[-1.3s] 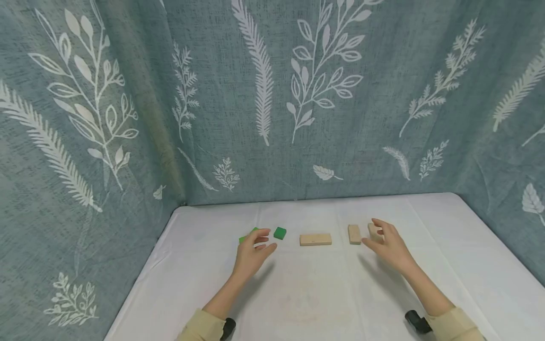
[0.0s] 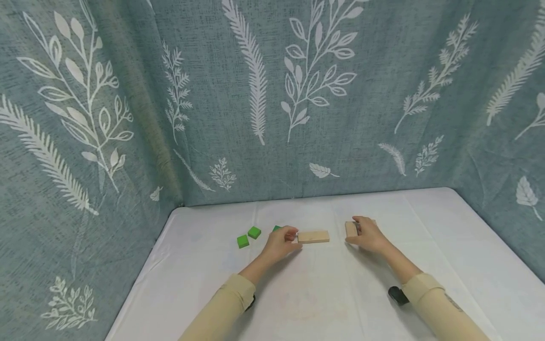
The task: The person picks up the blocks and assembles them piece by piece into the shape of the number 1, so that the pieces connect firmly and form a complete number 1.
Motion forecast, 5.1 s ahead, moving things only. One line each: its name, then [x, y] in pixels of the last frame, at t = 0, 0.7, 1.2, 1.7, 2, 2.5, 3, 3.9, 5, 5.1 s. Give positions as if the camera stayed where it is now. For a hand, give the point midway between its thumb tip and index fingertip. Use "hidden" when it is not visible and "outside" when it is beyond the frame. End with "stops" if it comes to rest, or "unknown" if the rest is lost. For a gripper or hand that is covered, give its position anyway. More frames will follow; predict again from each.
long light wooden block: [313, 237] [314, 236] [314, 236] [313, 238] [312, 243] [312, 255] [316, 273] [319, 307] [320, 315] [320, 316]
left hand: [288, 236] [292, 235] [292, 236] [292, 238] [290, 242] [290, 255] [293, 273] [295, 304] [294, 315] [294, 315]

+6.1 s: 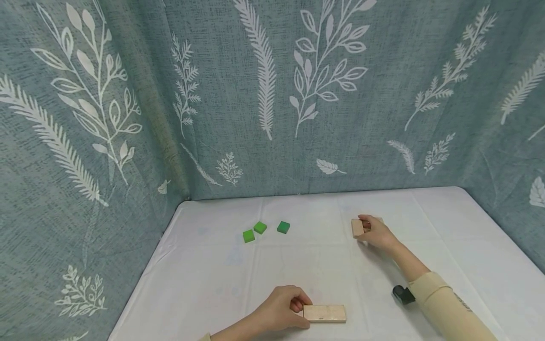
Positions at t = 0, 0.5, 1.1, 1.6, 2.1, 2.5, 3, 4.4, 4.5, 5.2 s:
short light wooden block: [358, 227] [357, 228] [354, 231] [351, 235] [347, 239] [342, 244] [334, 255] [325, 289] stops
right hand: [345, 225] [344, 226] [341, 229] [339, 231] [335, 236] [330, 241] [323, 252] [313, 284] stops

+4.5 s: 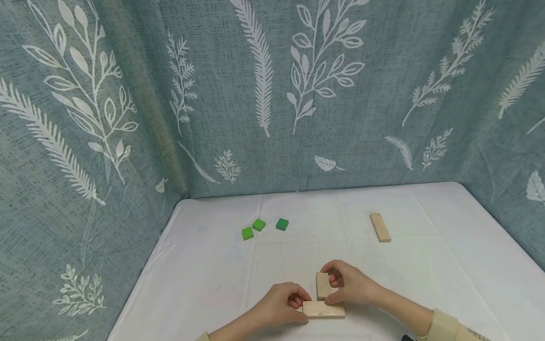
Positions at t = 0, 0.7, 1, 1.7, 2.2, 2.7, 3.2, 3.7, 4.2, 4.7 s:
right hand: [311, 282] [311, 282] [310, 281] [310, 281] [310, 278] [318, 267] [327, 256] [337, 247] [348, 237] [361, 226]

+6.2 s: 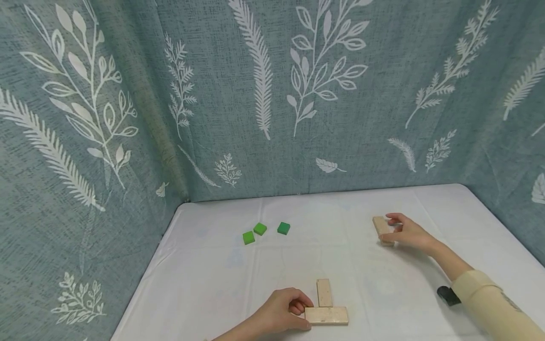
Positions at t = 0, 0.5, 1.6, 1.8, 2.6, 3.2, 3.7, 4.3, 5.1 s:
long light wooden block: [383, 230] [383, 230] [383, 230] [383, 231] [379, 234] [365, 238] [350, 245] [333, 252] [322, 257]
right hand: [368, 223] [367, 225] [366, 227] [366, 227] [363, 230] [350, 234] [335, 241] [319, 247] [308, 253]

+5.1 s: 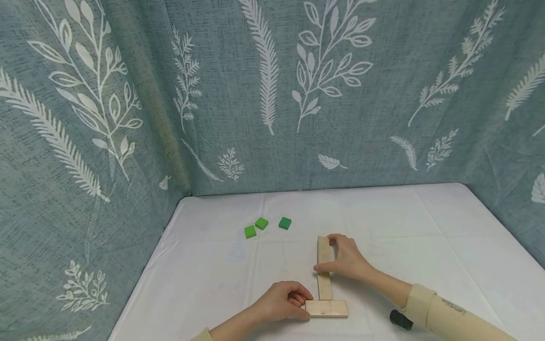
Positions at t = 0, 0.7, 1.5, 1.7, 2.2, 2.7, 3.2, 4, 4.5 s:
right hand: [309, 249] [307, 252] [310, 250] [311, 250] [310, 250] [311, 249] [313, 246] [305, 239] [294, 232]

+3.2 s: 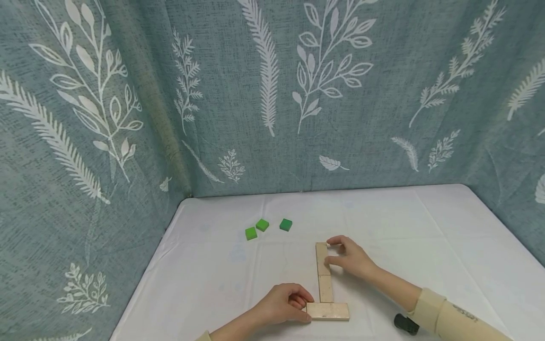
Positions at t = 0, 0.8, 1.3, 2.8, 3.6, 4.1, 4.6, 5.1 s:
dark green square block: [286, 224] [286, 224] [286, 224] [286, 224] [285, 224] [286, 224] [290, 224] [298, 222]
right hand: [314, 248] [306, 241] [294, 234] [281, 224] [277, 224] [278, 225] [283, 224] [290, 222]

